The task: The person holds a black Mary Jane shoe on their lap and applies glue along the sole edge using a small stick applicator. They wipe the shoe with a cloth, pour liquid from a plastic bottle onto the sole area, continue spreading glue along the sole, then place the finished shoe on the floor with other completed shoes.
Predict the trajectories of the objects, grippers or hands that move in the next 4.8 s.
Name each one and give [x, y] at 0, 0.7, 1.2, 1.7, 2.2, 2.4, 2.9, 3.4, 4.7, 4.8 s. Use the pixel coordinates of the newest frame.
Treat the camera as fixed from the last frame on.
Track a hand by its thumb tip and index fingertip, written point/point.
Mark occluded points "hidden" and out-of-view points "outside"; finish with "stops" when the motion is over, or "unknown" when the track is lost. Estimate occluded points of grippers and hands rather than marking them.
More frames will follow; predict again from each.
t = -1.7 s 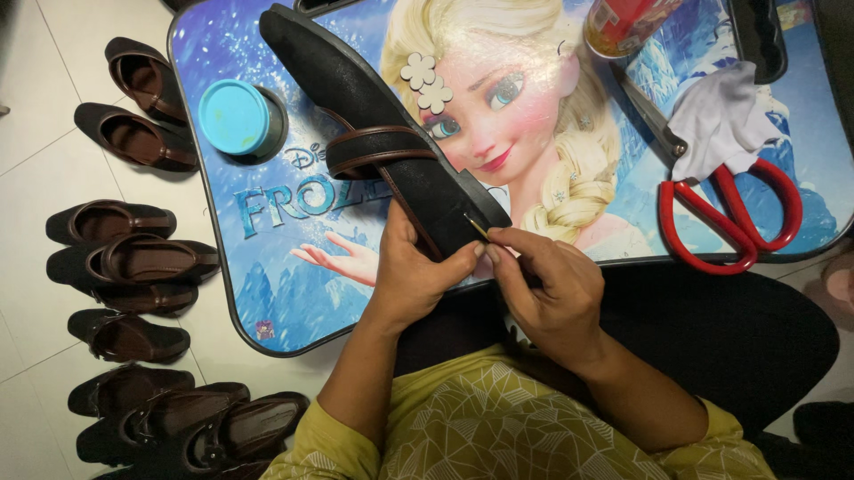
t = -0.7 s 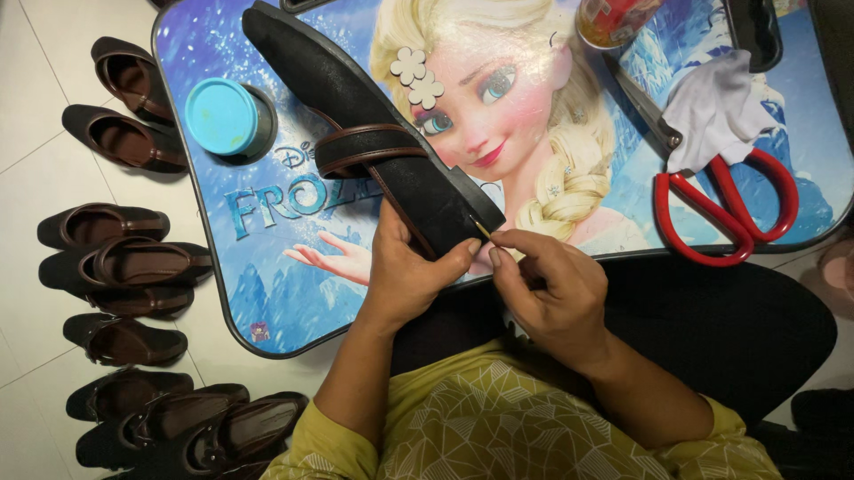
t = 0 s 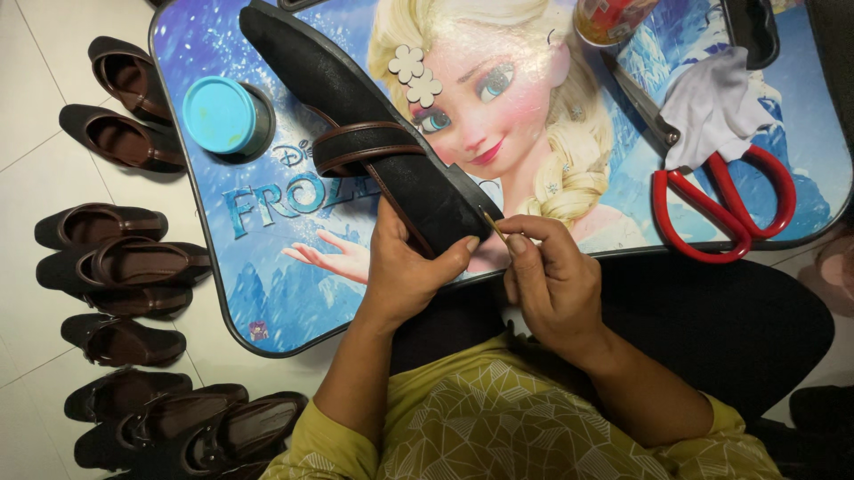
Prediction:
thin stick applicator: [504, 237] [493, 249] [487, 248] [486, 242] [488, 237] [493, 237] [485, 242] [493, 242] stops
right hand: [513, 238]/[503, 222] [494, 248]/[494, 232] [486, 249]/[497, 241] [482, 249]/[493, 241] [489, 241]/[494, 229] [497, 234]/[497, 220] [485, 247]/[492, 229] [494, 248]/[498, 231] [496, 239]/[503, 228] [498, 237]/[505, 228]

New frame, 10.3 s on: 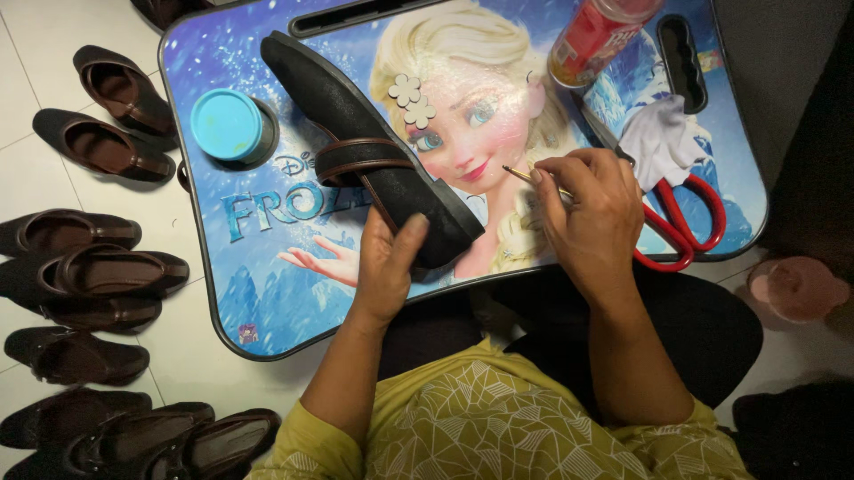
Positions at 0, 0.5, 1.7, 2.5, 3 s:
black Mary Jane shoe with brown trim: [370, 151] [367, 155] [392, 143] [379, 146] outside
plastic bottle with red label and yellow cap: [598, 33] outside [579, 160] [637, 109] [697, 63]
left hand: [421, 221]/[413, 181] [396, 205]/[394, 175] [433, 188]/[423, 172] [412, 191]/[410, 167] outside
right hand: [540, 177]/[548, 170] [584, 48]/outside [571, 180]/[541, 157] [600, 144]/[656, 80] [658, 95]/[764, 15]

